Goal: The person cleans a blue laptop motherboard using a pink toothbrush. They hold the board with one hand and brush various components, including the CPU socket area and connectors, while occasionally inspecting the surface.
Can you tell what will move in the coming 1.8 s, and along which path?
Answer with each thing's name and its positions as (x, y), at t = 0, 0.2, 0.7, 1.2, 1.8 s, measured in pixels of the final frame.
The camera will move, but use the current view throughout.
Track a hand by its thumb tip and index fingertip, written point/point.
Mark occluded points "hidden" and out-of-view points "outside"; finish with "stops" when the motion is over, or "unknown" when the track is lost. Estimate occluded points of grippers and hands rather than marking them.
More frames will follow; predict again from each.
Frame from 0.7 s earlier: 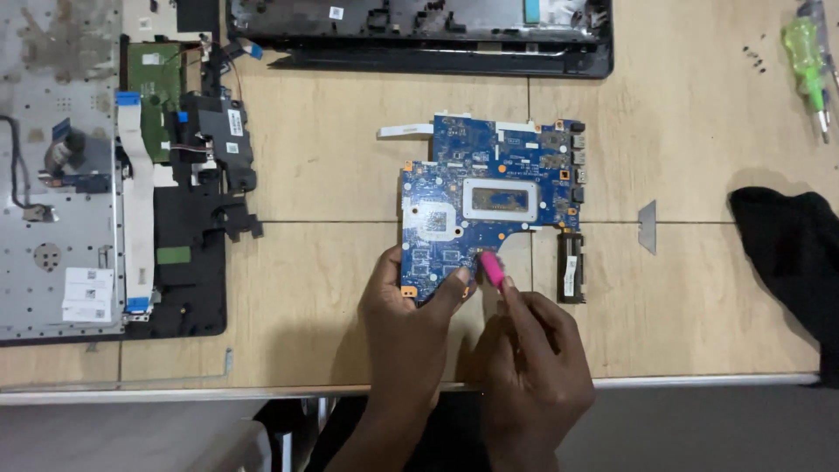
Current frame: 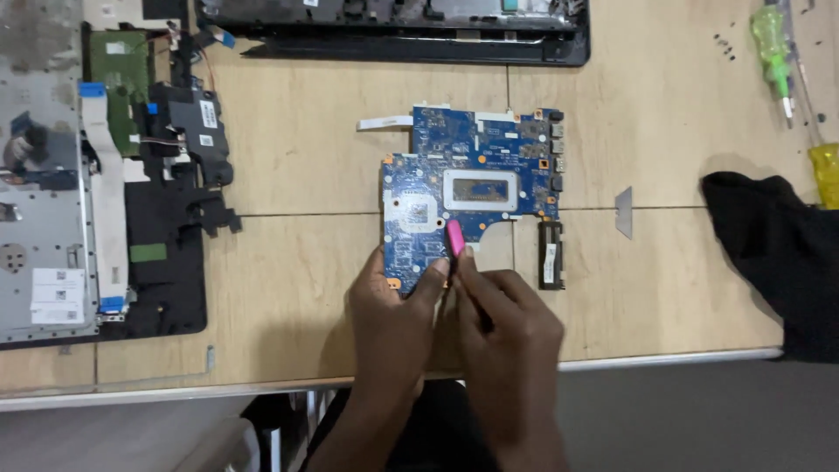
pink toothbrush: (475, 288) (475, 299) (477, 304) (597, 306) (599, 260)
right hand: (455, 286)/(458, 256) (460, 299)/(457, 269) (457, 295)/(455, 281) (593, 297)/(610, 271) (636, 229)/(645, 207)

